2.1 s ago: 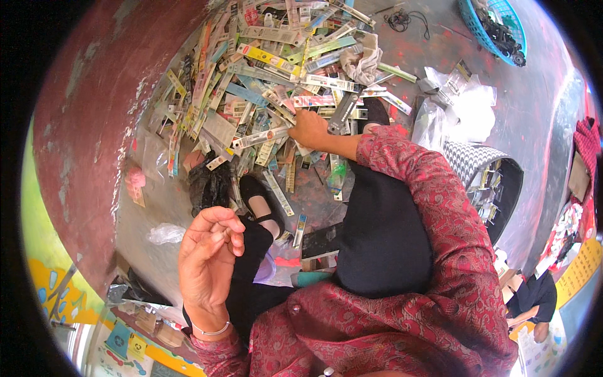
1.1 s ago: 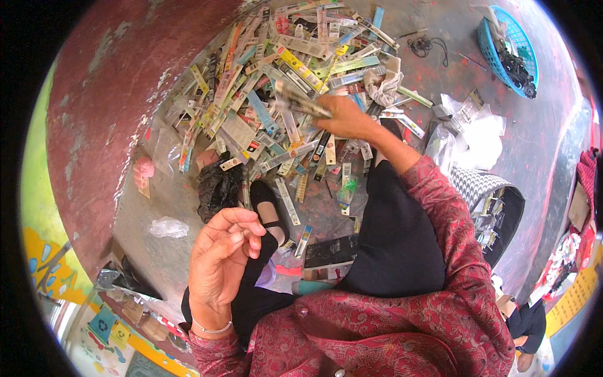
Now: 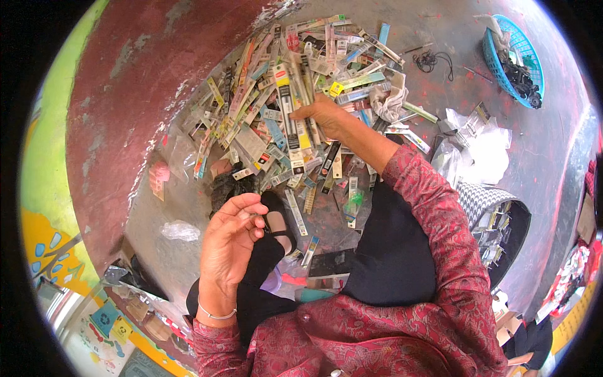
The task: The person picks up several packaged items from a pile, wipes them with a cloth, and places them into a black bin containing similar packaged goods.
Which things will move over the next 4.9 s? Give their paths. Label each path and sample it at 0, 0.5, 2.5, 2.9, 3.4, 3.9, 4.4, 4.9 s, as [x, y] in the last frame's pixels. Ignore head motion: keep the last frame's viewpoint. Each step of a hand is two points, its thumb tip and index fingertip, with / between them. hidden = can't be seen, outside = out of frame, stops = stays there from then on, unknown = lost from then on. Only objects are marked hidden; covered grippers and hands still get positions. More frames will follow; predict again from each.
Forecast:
bundle of slim pen refill packets: [297, 111] [287, 120] [384, 134] [414, 132] [408, 133] [409, 128] [432, 120] [394, 122]
left hand: [245, 212]/[254, 198] [272, 207]/[257, 182] [405, 140]/[399, 114] [435, 151]/[425, 117] [422, 145]/[415, 123] [421, 139]/[413, 126] [404, 104]/[388, 95] [400, 159]/[393, 142]
right hand: [288, 116]/[283, 104] [278, 124]/[268, 111] [383, 146]/[388, 127] [408, 136]/[415, 122] [404, 137]/[407, 124] [409, 138]/[413, 125] [419, 120]/[414, 114] [383, 127]/[380, 127]

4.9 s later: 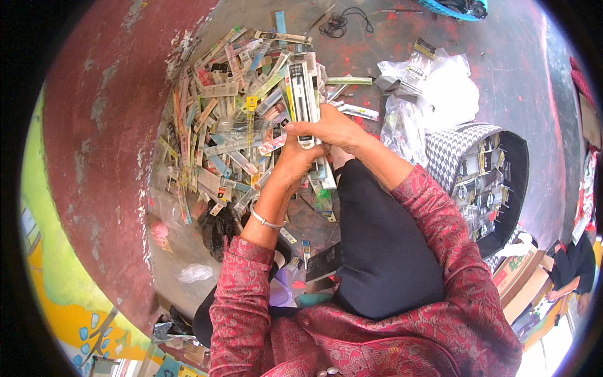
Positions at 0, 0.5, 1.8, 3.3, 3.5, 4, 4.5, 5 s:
bundle of slim pen refill packets: [307, 111] [307, 138] [206, 243] [160, 261] [145, 270] [139, 302] [142, 314] [182, 303]
off-white cloth: [318, 80] hidden [288, 86] [82, 205] [115, 246] [140, 269] [172, 321] [124, 304]
left hand: [329, 147]/[320, 130] [321, 174]/[333, 157] [215, 236]/[211, 218] [136, 251]/[150, 236] [153, 285]/[150, 249] [130, 299]/[134, 297] [133, 315]/[128, 303] [186, 315]/[173, 282]
right hand: [292, 125]/[298, 123] [324, 63]/[289, 78] [296, 82]/[292, 75] unknown

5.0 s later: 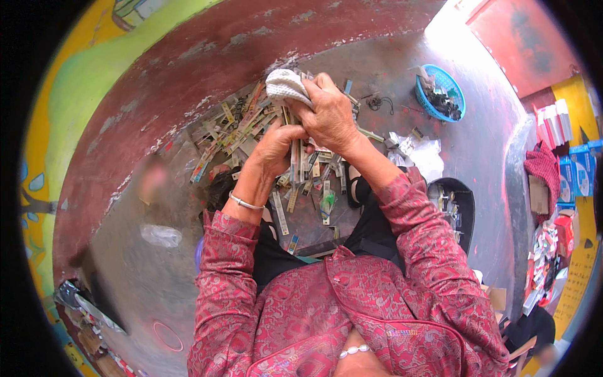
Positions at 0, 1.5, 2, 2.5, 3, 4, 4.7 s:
bundle of slim pen refill packets: [298, 132] [326, 121] [302, 118] [297, 107] [304, 109] [297, 111] [294, 112]
off-white cloth: [287, 89] [360, 58] [297, 96] [367, 75] [336, 88] [296, 102] [316, 77]
left hand: [308, 131]/[312, 116] [328, 140]/[341, 134] [313, 131]/[320, 130] [308, 123]/[317, 115] [316, 125]/[317, 122] [310, 127]/[313, 112] [307, 132]/[309, 116]
right hand: [296, 97]/[304, 82] [349, 58]/[351, 57] [302, 116]/[298, 99] [373, 58]/[361, 60] [317, 96]/[319, 86] [311, 105]/[308, 88] [325, 89]/[316, 73]

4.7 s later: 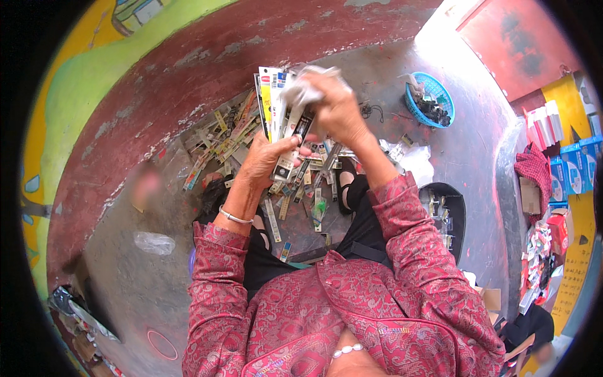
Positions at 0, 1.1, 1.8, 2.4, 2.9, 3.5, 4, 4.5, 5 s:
bundle of slim pen refill packets: [285, 121] [276, 115] [285, 121] [280, 129] [279, 132] [277, 127] [288, 126] stops
off-white cloth: [306, 87] [348, 96] [323, 87] [331, 88] [297, 96] [346, 99] [321, 99] [327, 96] [282, 114]
left hand: [298, 140]/[299, 124] [290, 130]/[292, 116] [298, 130]/[299, 123] [294, 140]/[299, 122] [289, 147]/[296, 127] [288, 146]/[295, 128] [299, 142]/[304, 126] [299, 140]/[304, 131] [303, 148]/[301, 134]
right hand: [315, 99]/[306, 83] [347, 76]/[346, 74] [309, 99]/[313, 95] [325, 81]/[320, 79] [294, 118]/[285, 102] [346, 72]/[340, 80] [302, 105]/[303, 97] [308, 99]/[313, 95] [290, 124]/[284, 105]

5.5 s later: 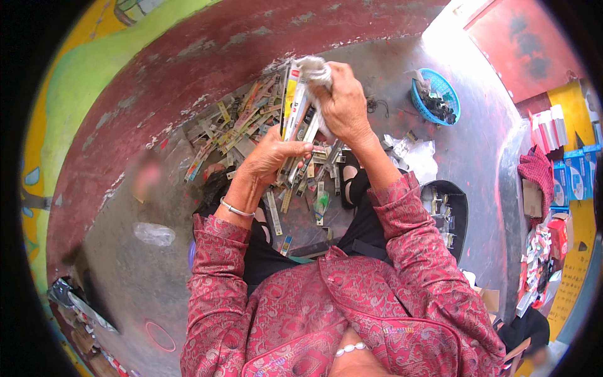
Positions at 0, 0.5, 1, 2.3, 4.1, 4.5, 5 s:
bundle of slim pen refill packets: [298, 121] [296, 120] [290, 111] [291, 115] [302, 121] [298, 119] [307, 125]
off-white cloth: [316, 80] [313, 89] [336, 104] [337, 108] [329, 112] [362, 88] [357, 83]
left hand: [311, 146]/[313, 131] [310, 142]/[311, 128] [306, 135]/[305, 125] [300, 124]/[306, 123] [310, 137]/[317, 129] [309, 138]/[312, 126] [315, 149]/[318, 139]
right hand: [315, 84]/[323, 64] [318, 93]/[318, 78] [336, 73]/[335, 76] [341, 77]/[338, 79] [312, 97]/[311, 81] [359, 69]/[357, 64] [368, 60]/[369, 51]

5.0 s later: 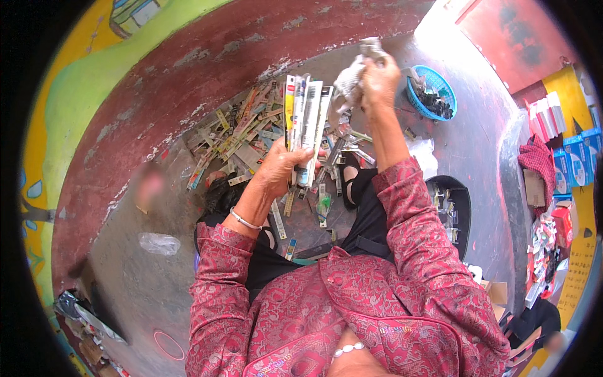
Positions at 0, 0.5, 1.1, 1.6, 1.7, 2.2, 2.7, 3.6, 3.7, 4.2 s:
bundle of slim pen refill packets: [305, 127] [313, 130] [305, 124] [306, 129] [307, 129] [309, 124] [321, 134] [309, 122] [297, 120] [306, 126]
off-white cloth: [352, 83] [347, 74] [330, 112] [339, 107] [339, 105] [348, 99] [342, 88] [357, 94] [370, 92] [332, 119]
left hand: [314, 150]/[316, 140] [317, 151]/[319, 145] [315, 149]/[309, 135] [315, 143]/[317, 138] [314, 142]/[319, 137] [317, 142]/[315, 136] [326, 154]/[326, 142] [309, 147]/[308, 133] [301, 139]/[309, 126] [305, 146]/[310, 138]
right hand: [361, 61]/[362, 52] [356, 61]/[358, 47] [316, 84]/[318, 71] [327, 92]/[325, 69] [327, 90]/[324, 69] [342, 73]/[344, 57] [348, 66]/[348, 55] [365, 66]/[368, 62] [373, 61]/[373, 62] [327, 89]/[330, 83]

